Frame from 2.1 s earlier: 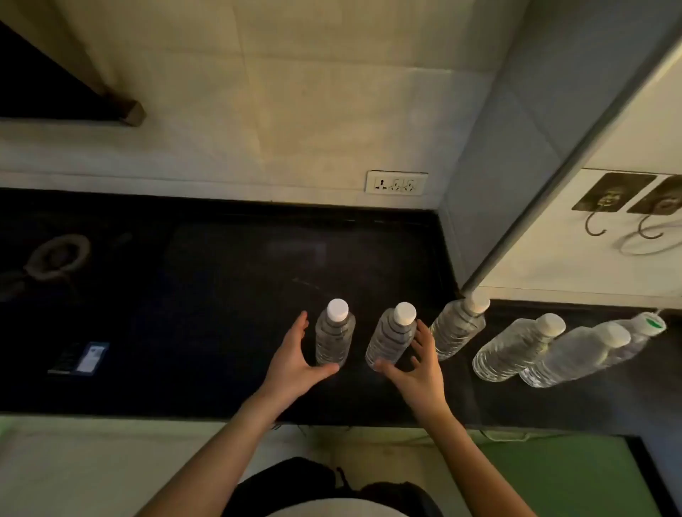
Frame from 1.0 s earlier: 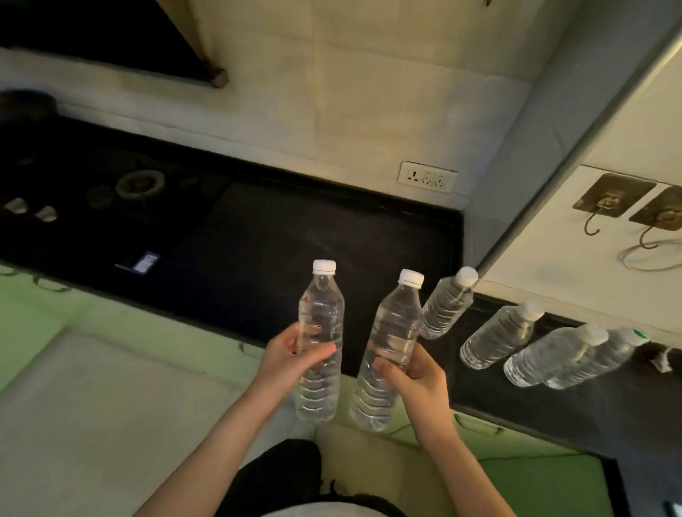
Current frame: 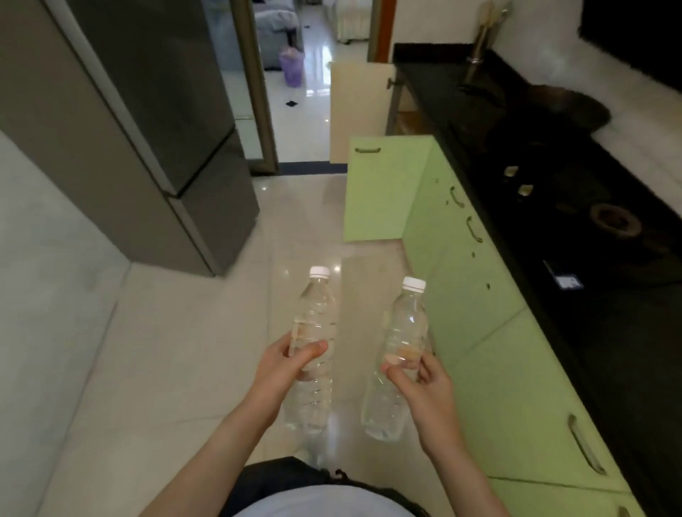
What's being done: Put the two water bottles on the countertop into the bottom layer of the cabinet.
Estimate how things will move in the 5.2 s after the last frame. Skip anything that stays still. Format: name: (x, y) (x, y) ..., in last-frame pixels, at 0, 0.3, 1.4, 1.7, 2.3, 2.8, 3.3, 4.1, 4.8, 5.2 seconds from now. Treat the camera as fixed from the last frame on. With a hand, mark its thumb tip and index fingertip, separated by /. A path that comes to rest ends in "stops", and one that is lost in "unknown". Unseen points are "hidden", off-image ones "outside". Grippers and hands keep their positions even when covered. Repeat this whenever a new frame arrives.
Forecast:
clear water bottle with white cap: (312, 352) (227, 279) (268, 83) (282, 42) (335, 30) (364, 42) (370, 102) (392, 172) stops
clear water bottle with white cap: (396, 360) (312, 279) (309, 88) (320, 50) (362, 38) (382, 51) (381, 107) (397, 178) (398, 183) (395, 178)
left hand: (326, 349)/(324, 342) (235, 274)/(241, 278) (274, 83)/(273, 88) (287, 43)/(287, 47) (341, 31)/(340, 36) (368, 45)/(367, 51) (374, 106)/(371, 110) (394, 175)/(393, 174) (396, 178)/(395, 178) (388, 176)/(394, 174)
right hand: (384, 374)/(393, 358) (302, 293)/(310, 279) (303, 95)/(309, 91) (314, 56)/(321, 52) (357, 41)/(364, 41) (377, 52)/(383, 57) (375, 112)/(382, 111) (395, 178)/(398, 180) (393, 182)/(400, 189) (391, 182)/(396, 180)

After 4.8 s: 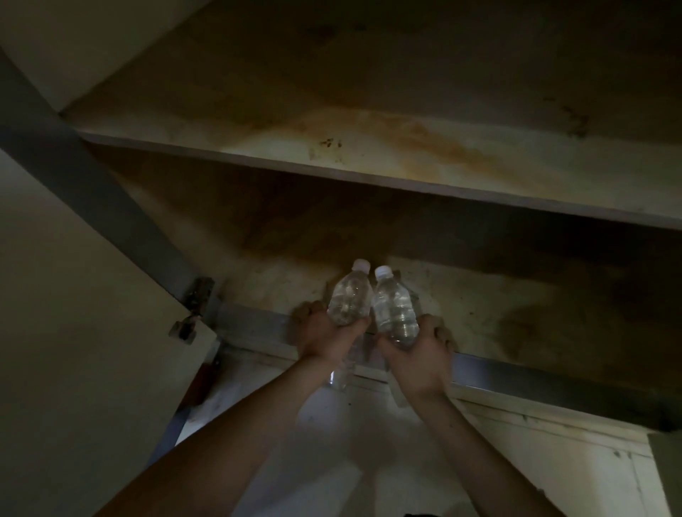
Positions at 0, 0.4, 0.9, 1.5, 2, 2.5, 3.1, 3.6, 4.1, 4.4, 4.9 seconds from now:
clear water bottle with white cap: (346, 318) (337, 321) (343, 301) (350, 279) (318, 229) (318, 229) (318, 229) hidden hidden hidden hidden
clear water bottle with white cap: (397, 325) (395, 334) (388, 306) (388, 286) (399, 280) (399, 280) (399, 280) hidden hidden hidden hidden
left hand: (371, 318)/(337, 316) (349, 350)/(338, 317) (346, 326)/(339, 297) (357, 300)/(346, 279) (293, 394)/(288, 332) unknown
right hand: (376, 338)/(411, 327) (396, 356)/(402, 333) (389, 325)/(392, 302) (384, 297)/(390, 281) (415, 393)/(437, 340) unknown

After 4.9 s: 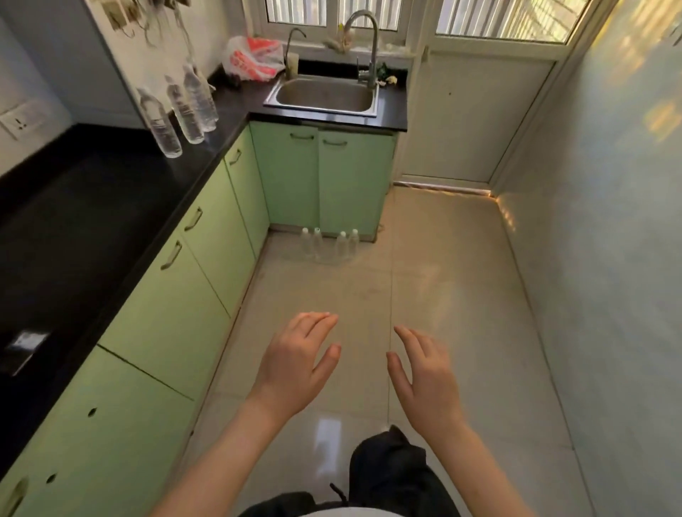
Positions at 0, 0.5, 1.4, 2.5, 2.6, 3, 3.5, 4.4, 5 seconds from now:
clear water bottle with white cap: (160, 125) (160, 125) (160, 125) (160, 125) (158, 123) (159, 123) (160, 100) (292, 190) (394, 302)
clear water bottle with white cap: (184, 111) (184, 111) (184, 111) (184, 111) (184, 111) (183, 109) (170, 80) (244, 181) (316, 306)
left hand: (334, 342)/(333, 320) (356, 190)/(348, 188) (240, 110)/(234, 113) (178, 122)/(144, 126) (176, 124)/(145, 124) (173, 122)/(152, 124) (167, 96)/(161, 99) (285, 179)/(286, 195) (382, 299)/(390, 309)
right hand: (393, 351)/(396, 331) (386, 192)/(382, 188) (264, 103)/(261, 105) (187, 116)/(182, 104) (187, 121)/(182, 110) (186, 118)/(184, 111) (178, 88)/(169, 84) (262, 184)/(248, 186) (333, 299)/(319, 311)

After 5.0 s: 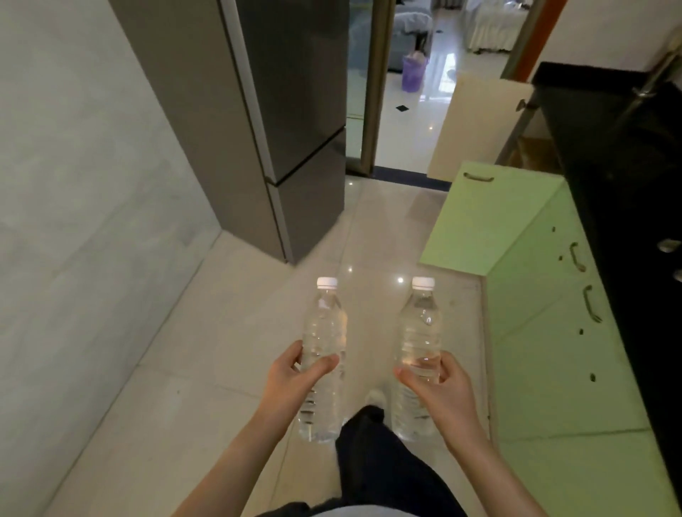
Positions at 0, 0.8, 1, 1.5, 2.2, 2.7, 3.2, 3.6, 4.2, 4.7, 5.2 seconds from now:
clear water bottle with white cap: (322, 360) (366, 156) (371, 115) (402, 69) (468, 55) (494, 92) (491, 170) (484, 213) (494, 221) (491, 218) (495, 214)
clear water bottle with white cap: (417, 359) (415, 166) (416, 126) (440, 76) (494, 71) (507, 107) (493, 186) (486, 225) (492, 234) (491, 230) (495, 224)
left hand: (338, 360)/(328, 355) (371, 161)/(364, 158) (377, 118)/(368, 120) (406, 74)/(402, 76) (470, 62)/(469, 65) (493, 101)/(493, 103) (492, 176)/(489, 180) (483, 219)/(485, 219) (497, 225)/(496, 226) (481, 225)/(493, 223) (485, 221)/(498, 220)
right hand: (396, 371)/(412, 359) (402, 176)/(411, 174) (405, 137)/(415, 136) (430, 86)/(439, 84) (483, 75)/(491, 81) (497, 111)/(504, 117) (485, 187)/(492, 193) (481, 226)/(486, 230) (491, 234)/(493, 240) (487, 235)/(494, 236) (494, 228)/(499, 227)

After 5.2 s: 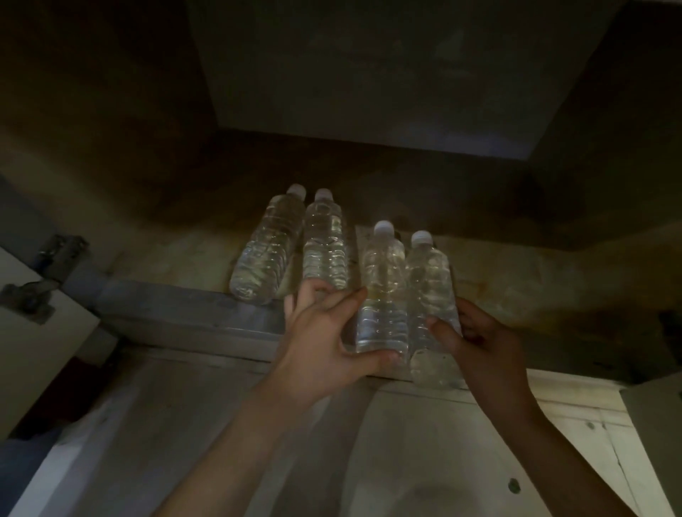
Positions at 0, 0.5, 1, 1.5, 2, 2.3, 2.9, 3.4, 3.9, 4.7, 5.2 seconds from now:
clear water bottle with white cap: (383, 296) (361, 268) (353, 255) (359, 242) (359, 242) (359, 242) (359, 242) (359, 242) hidden hidden hidden
clear water bottle with white cap: (433, 309) (408, 289) (397, 268) (397, 260) (417, 245) (417, 245) (417, 245) (417, 245) hidden hidden hidden
left hand: (401, 356)/(372, 290) (364, 313)/(342, 267) (359, 294)/(337, 264) (349, 312)/(335, 275) outside unknown
right hand: (428, 320)/(429, 298) (405, 306)/(407, 279) (394, 281)/(400, 254) (400, 296)/(402, 269) outside/(504, 420) unknown

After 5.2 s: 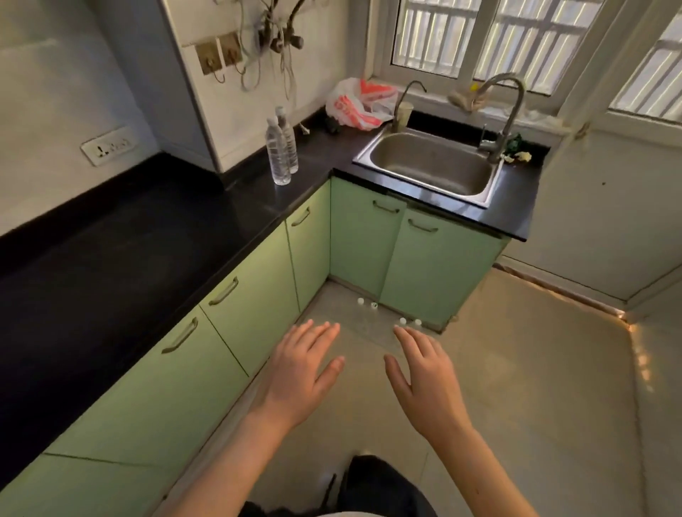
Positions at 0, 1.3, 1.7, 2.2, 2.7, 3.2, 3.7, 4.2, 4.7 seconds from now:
clear water bottle with white cap: (277, 152) (277, 152) (277, 152) (276, 153) (252, 169) (250, 291) (291, 500) outside hidden
clear water bottle with green-marked cap: (288, 141) (288, 141) (288, 141) (284, 143) (259, 157) (230, 260) (208, 465) outside hidden
left hand: (343, 350)/(336, 330) (276, 158)/(262, 159) (288, 149)/(258, 139) (290, 155)/(272, 153) (268, 166)/(247, 168) (254, 278)/(254, 295) (278, 481)/(310, 494) outside unknown
right hand: (388, 355)/(396, 330) (306, 155)/(304, 142) (299, 142)/(296, 112) (288, 152)/(280, 141) (272, 165)/(258, 157) (252, 265)/(229, 262) (245, 448)/(209, 462) outside unknown

